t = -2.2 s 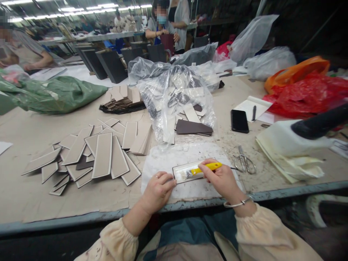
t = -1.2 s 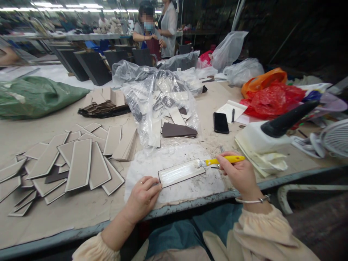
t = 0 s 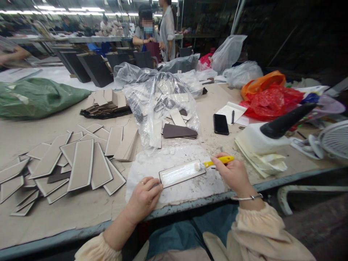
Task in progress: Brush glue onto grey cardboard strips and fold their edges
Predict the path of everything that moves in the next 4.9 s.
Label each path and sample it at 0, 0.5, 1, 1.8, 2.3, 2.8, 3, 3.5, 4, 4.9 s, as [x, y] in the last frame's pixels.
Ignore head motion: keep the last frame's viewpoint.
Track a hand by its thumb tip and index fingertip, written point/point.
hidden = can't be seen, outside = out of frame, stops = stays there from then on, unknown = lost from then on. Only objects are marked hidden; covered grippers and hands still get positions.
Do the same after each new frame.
yellow-handled glue brush: [215, 162] [221, 164] [239, 148] [236, 148] [223, 155] [223, 151] [215, 154] [208, 156] stops
grey cardboard strip: [126, 144] [126, 144] [126, 144] [131, 154] [186, 168] [190, 164] [185, 167] [181, 170] stops
left hand: [160, 190]/[165, 187] [159, 192]/[163, 191] [128, 154]/[123, 146] [115, 158]/[114, 156] [168, 167]/[166, 166] [157, 183]/[162, 181] [157, 186]/[163, 182] [158, 187]/[164, 185] [159, 187]/[163, 186] [159, 187]/[163, 188]
right hand: [215, 157]/[215, 162] [218, 161]/[220, 164] [241, 148]/[236, 145] [231, 158]/[228, 151] [211, 161]/[209, 162] [211, 156]/[214, 158] [204, 158]/[206, 160] [198, 161]/[200, 163] [198, 162]/[201, 165] [198, 164]/[200, 166]

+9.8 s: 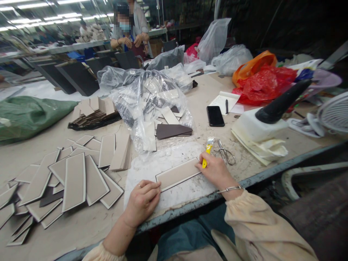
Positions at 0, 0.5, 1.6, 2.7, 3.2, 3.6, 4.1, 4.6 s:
yellow-handled glue brush: [207, 154] [207, 153] [192, 163] [219, 149] [223, 148] [223, 149] [218, 150] [215, 152]
white strip with dark edging: [178, 175] [178, 175] [178, 175] [183, 173] [186, 180] [195, 189] [198, 201] [197, 201]
grey cardboard strip: [178, 175] [178, 175] [174, 176] [181, 172] [182, 178] [190, 187] [194, 198] [193, 198]
left hand: [159, 192]/[162, 193] [159, 192]/[162, 193] [176, 202]/[178, 183] [169, 179]/[167, 167] [176, 180]/[170, 184] [184, 186]/[179, 192] [201, 191]/[196, 181] [195, 182]/[193, 173]
right hand: [198, 164]/[201, 164] [198, 164]/[201, 163] [195, 174]/[186, 173] [214, 159]/[210, 160] [207, 156]/[213, 159] [210, 157]/[217, 160] [205, 160]/[210, 161] [203, 166]/[210, 162]

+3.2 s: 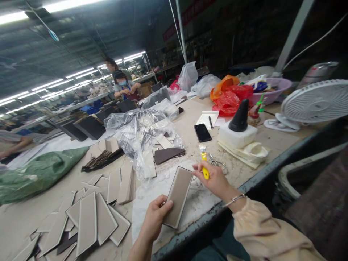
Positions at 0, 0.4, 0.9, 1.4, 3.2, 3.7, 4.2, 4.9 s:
yellow-handled glue brush: [204, 162] [204, 163] [201, 165] [198, 167] [191, 175] [192, 176] [191, 176] [189, 179]
white strip with dark edging: [178, 197] [186, 205] [190, 216] [189, 216] [183, 200] [187, 232] [186, 228] [192, 231]
grey cardboard strip: [178, 197] [186, 204] [191, 215] [190, 215] [184, 199] [188, 230] [186, 227] [192, 231]
left hand: [172, 201]/[170, 207] [180, 205]/[179, 213] [194, 205]/[191, 198] [188, 198]/[188, 191] unknown
right hand: [194, 172]/[199, 173] [195, 173]/[201, 173] [193, 176]/[198, 175] [191, 182]/[197, 177] [188, 190]/[187, 194] [187, 191]/[188, 192] [186, 191]/[187, 192] [185, 197]/[189, 198]

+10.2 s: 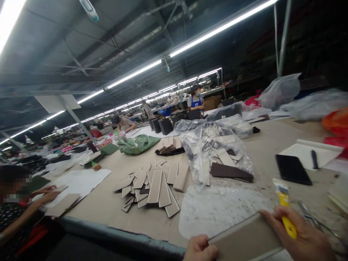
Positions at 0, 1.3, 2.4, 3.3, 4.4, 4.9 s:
yellow-handled glue brush: [285, 208] [291, 202] [276, 203] [226, 208] [258, 209] [243, 208]
white strip with dark edging: [245, 241] [147, 171] stops
grey cardboard strip: [245, 241] [147, 171] stops
white strip with dark edging and dark brown back: [231, 172] [231, 172] [230, 219] [228, 217] stops
left hand: [219, 246]/[219, 251] [219, 183]/[221, 174] [214, 214]/[217, 212] [206, 230]/[211, 227] stops
right hand: [264, 218]/[275, 218] [267, 206]/[270, 205] [305, 199]/[282, 201] [233, 197]/[229, 204] [249, 204]/[253, 212] [236, 201]/[239, 206]

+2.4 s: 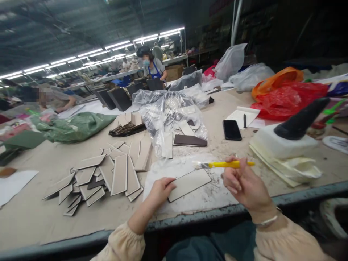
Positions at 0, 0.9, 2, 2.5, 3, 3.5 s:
yellow-handled glue brush: [223, 165] [184, 178] [209, 171] [198, 174] [187, 182] [214, 169]
left hand: [175, 185]/[177, 181] [167, 201]/[172, 197] stops
right hand: [243, 156]/[227, 162] [190, 167]/[187, 174] [203, 168]/[205, 173] [192, 170]/[195, 173] [182, 179]/[185, 183] [208, 166]/[211, 172]

